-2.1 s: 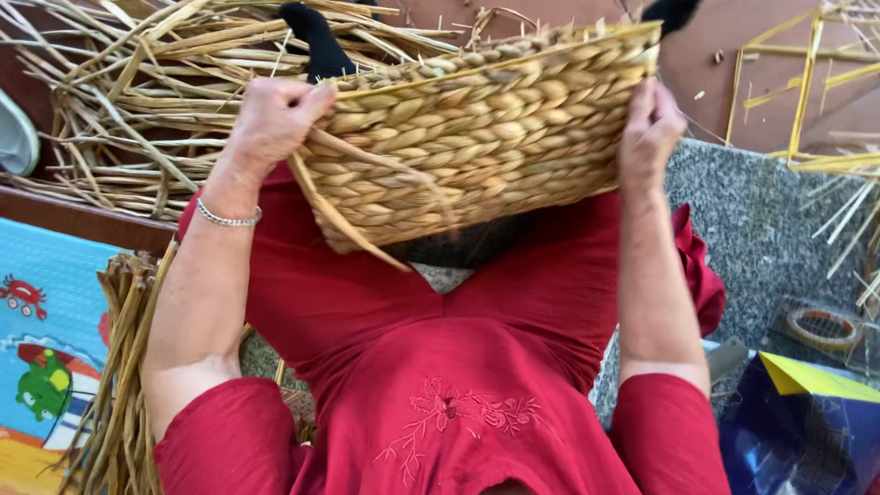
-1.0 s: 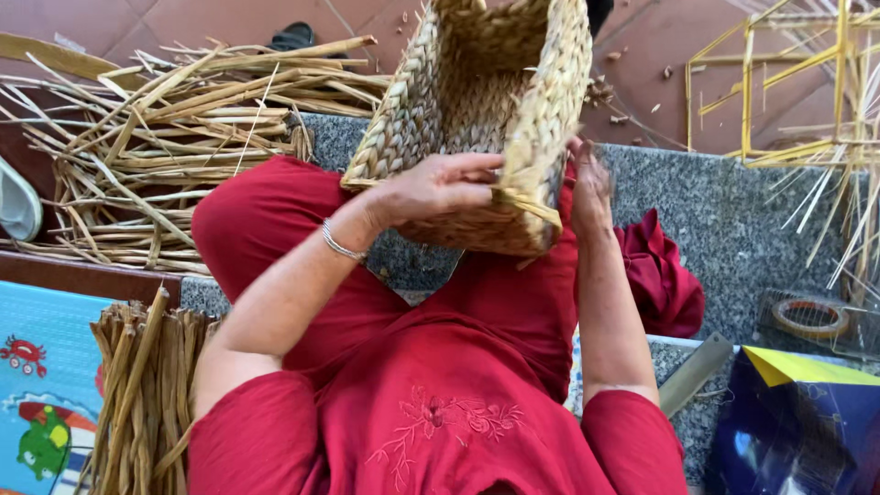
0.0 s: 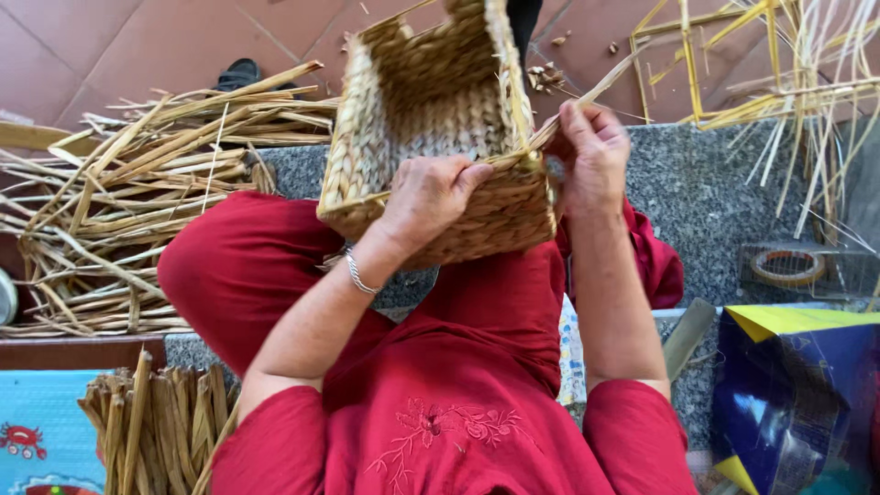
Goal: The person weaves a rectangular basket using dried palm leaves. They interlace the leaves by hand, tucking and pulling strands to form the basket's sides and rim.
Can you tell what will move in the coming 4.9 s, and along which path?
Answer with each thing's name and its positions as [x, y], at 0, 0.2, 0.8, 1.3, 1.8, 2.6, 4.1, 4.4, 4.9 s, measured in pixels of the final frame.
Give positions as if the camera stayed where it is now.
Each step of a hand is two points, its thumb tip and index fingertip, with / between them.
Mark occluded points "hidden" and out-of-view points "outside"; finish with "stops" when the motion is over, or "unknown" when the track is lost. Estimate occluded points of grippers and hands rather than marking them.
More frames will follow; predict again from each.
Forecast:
woven rectangular basket: [437, 135] [449, 137] [459, 128] [461, 134] [459, 136] [442, 124] [445, 122] [450, 120] [454, 119]
dried palm leaf strand: [584, 99] [644, 88] [468, 56] [474, 51] [480, 52] [520, 82] [580, 64] [559, 170] [550, 241]
left hand: [486, 168]/[474, 170] [516, 166]/[500, 154] [538, 109]/[552, 103] [440, 16]/outside [461, 37]/[443, 44] [532, 136]/[537, 116] [545, 137]/[550, 91] [537, 155]/[531, 104] [543, 152]/[556, 134]
right hand: [571, 104]/[569, 107] [614, 99]/[612, 106] [600, 112]/[614, 91] [568, 145]/[576, 131] [553, 151]/[574, 143] [546, 157]/[584, 142] [551, 156]/[560, 159] [573, 242]/[587, 248] [579, 288]/[566, 269]

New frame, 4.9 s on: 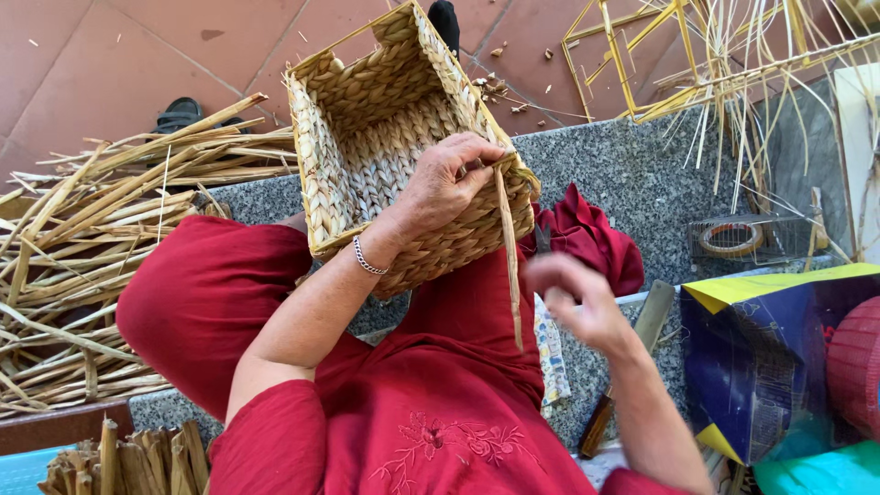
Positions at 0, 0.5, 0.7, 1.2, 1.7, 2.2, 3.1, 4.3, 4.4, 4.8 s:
dried palm leaf strand: [510, 254] [546, 229] [552, 236] [435, 65] [454, 77] [458, 96] [467, 131] [495, 250] [492, 249] [476, 248]
left hand: [492, 173]/[501, 156] [488, 173]/[485, 166] [487, 172]/[489, 163] [494, 136]/[495, 138] [461, 68]/[464, 39] [453, 95]/[465, 119] [486, 168]/[491, 147] [489, 177]/[500, 159] [486, 179]/[497, 161] [476, 200]/[503, 159]
right hand: [543, 295]/[529, 279] [538, 209]/[543, 241] [546, 211]/[552, 245] [516, 173]/[520, 162] [501, 200]/[489, 182] [508, 205]/[494, 184] [492, 186]/[505, 184] [497, 328]/[504, 319] [499, 301]/[500, 285] [473, 239]/[482, 256]

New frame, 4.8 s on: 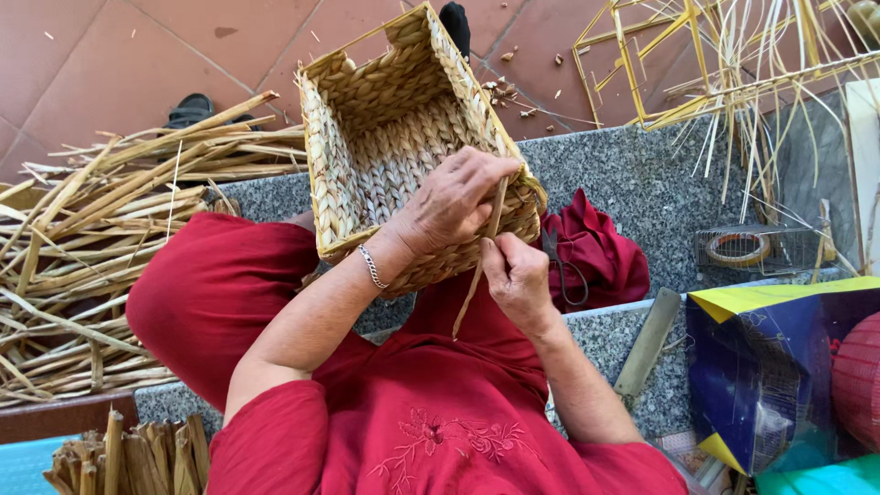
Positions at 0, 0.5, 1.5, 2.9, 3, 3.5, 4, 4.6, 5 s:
dried palm leaf strand: [485, 250] [431, 117] [466, 142] [474, 160] [489, 190] [511, 246] [506, 247] [488, 256] [443, 111]
left hand: [487, 202]/[517, 162] [465, 132]/[451, 107] [480, 171]/[491, 156] [487, 175]/[498, 151] [485, 176]/[497, 152] [485, 184]/[495, 168] [490, 188]/[492, 177] [477, 198]/[478, 181] [486, 176]/[475, 186]
right hand: [483, 241]/[491, 258] [508, 189]/[516, 171] [510, 208]/[490, 186] [502, 202]/[509, 207] [511, 217]/[519, 226] [531, 298]/[537, 303] [521, 223]/[497, 231] [488, 240]/[485, 260] [513, 197]/[521, 183]

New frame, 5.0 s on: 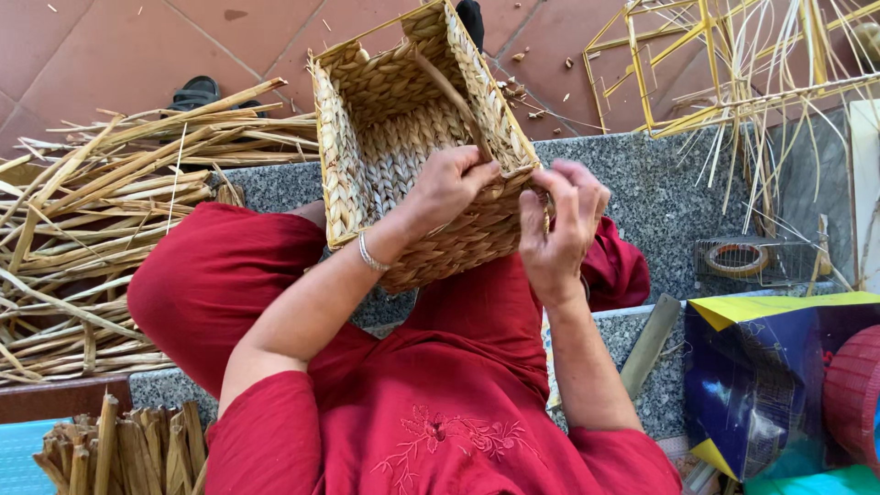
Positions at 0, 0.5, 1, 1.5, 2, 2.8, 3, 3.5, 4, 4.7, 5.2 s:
dried palm leaf strand: [457, 102] [460, 113] [479, 136] [486, 151] [488, 155] [491, 227] [483, 237] [464, 189] [472, 163] [472, 160] [481, 160]
left hand: [496, 170]/[484, 179] [473, 124]/[429, 42] [474, 127]/[482, 131] [491, 165]/[496, 140] [499, 172]/[515, 143] [481, 194]/[500, 160] [478, 192]/[499, 169] [477, 160]/[481, 146] [457, 150]/[460, 114] [477, 167]/[486, 149] [480, 178]/[494, 155]
right hand: [525, 190]/[535, 177] [514, 204]/[498, 183] [515, 213]/[498, 186] [515, 212]/[497, 186] [503, 196]/[512, 188] [489, 283]/[496, 285] [471, 295]/[475, 291] [462, 247]/[467, 250] [504, 216]/[486, 188] stops

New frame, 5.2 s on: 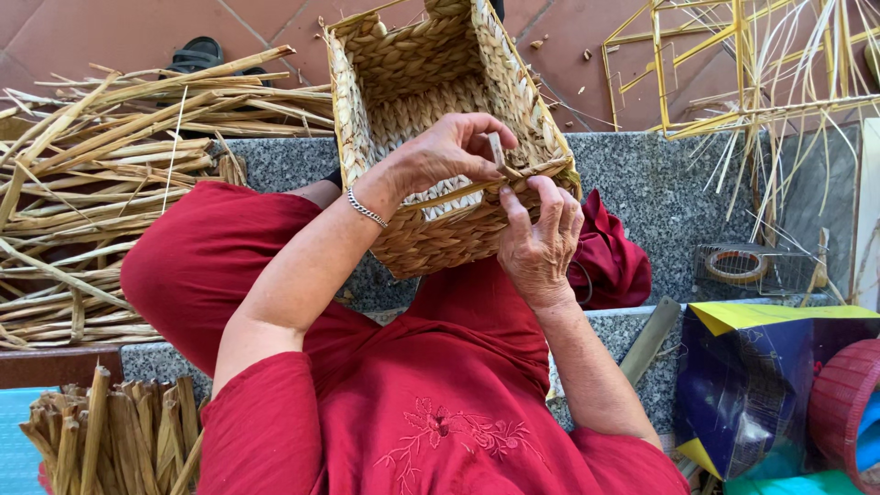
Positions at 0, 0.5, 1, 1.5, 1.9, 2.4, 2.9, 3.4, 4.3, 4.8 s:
dried palm leaf strand: [496, 151] [509, 155] [505, 156] [508, 196] [494, 231] [496, 177] [492, 159] [489, 150] [500, 155] [499, 188]
left hand: [495, 171]/[510, 147] [504, 178]/[526, 152] [494, 168]/[521, 139] [492, 174]/[506, 138] [488, 188]/[508, 168] [495, 181]/[500, 163] [481, 145]/[475, 109] [483, 140]/[491, 137] [501, 168]/[514, 151] [488, 177]/[501, 132]
right hand: [520, 217]/[505, 187] [522, 217]/[511, 187] [506, 185]/[517, 179] [514, 220]/[522, 226] [487, 280]/[495, 279] [476, 261]/[485, 257] [516, 209]/[499, 183] [517, 211]/[498, 184] [510, 208]/[512, 189] [508, 208]/[513, 210]

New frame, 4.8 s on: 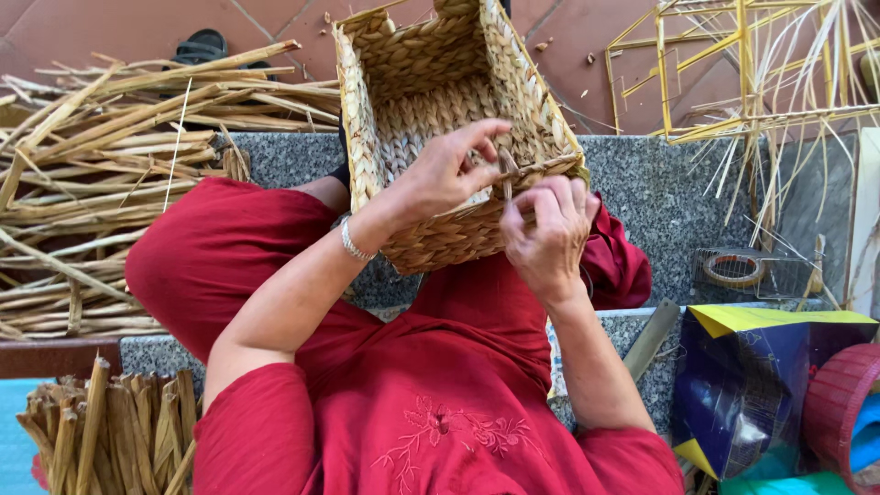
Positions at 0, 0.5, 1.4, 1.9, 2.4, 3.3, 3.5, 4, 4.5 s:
woven rectangular basket: [454, 132] [455, 131] [462, 132] [461, 132] [461, 130] [462, 125] [471, 126] [465, 114] [471, 115]
dried palm leaf strand: [506, 184] [490, 215] [502, 177] [489, 201] [496, 208] [485, 174] [502, 157] [491, 148] [498, 160]
left hand: [495, 173]/[509, 128] [490, 204]/[506, 164] [488, 182]/[493, 165] [476, 188]/[495, 152] [493, 201]/[500, 183] [483, 185]/[483, 158] [500, 157]/[506, 129] [489, 128]/[484, 132] [494, 161]/[484, 160]
right hand: [515, 204]/[520, 207] [479, 249]/[487, 249] [516, 201]/[513, 174] [482, 215]/[469, 230] [490, 218]/[497, 236] [524, 228]/[550, 219] [548, 209]/[569, 206] [559, 173]/[576, 164] [556, 189]/[571, 186]

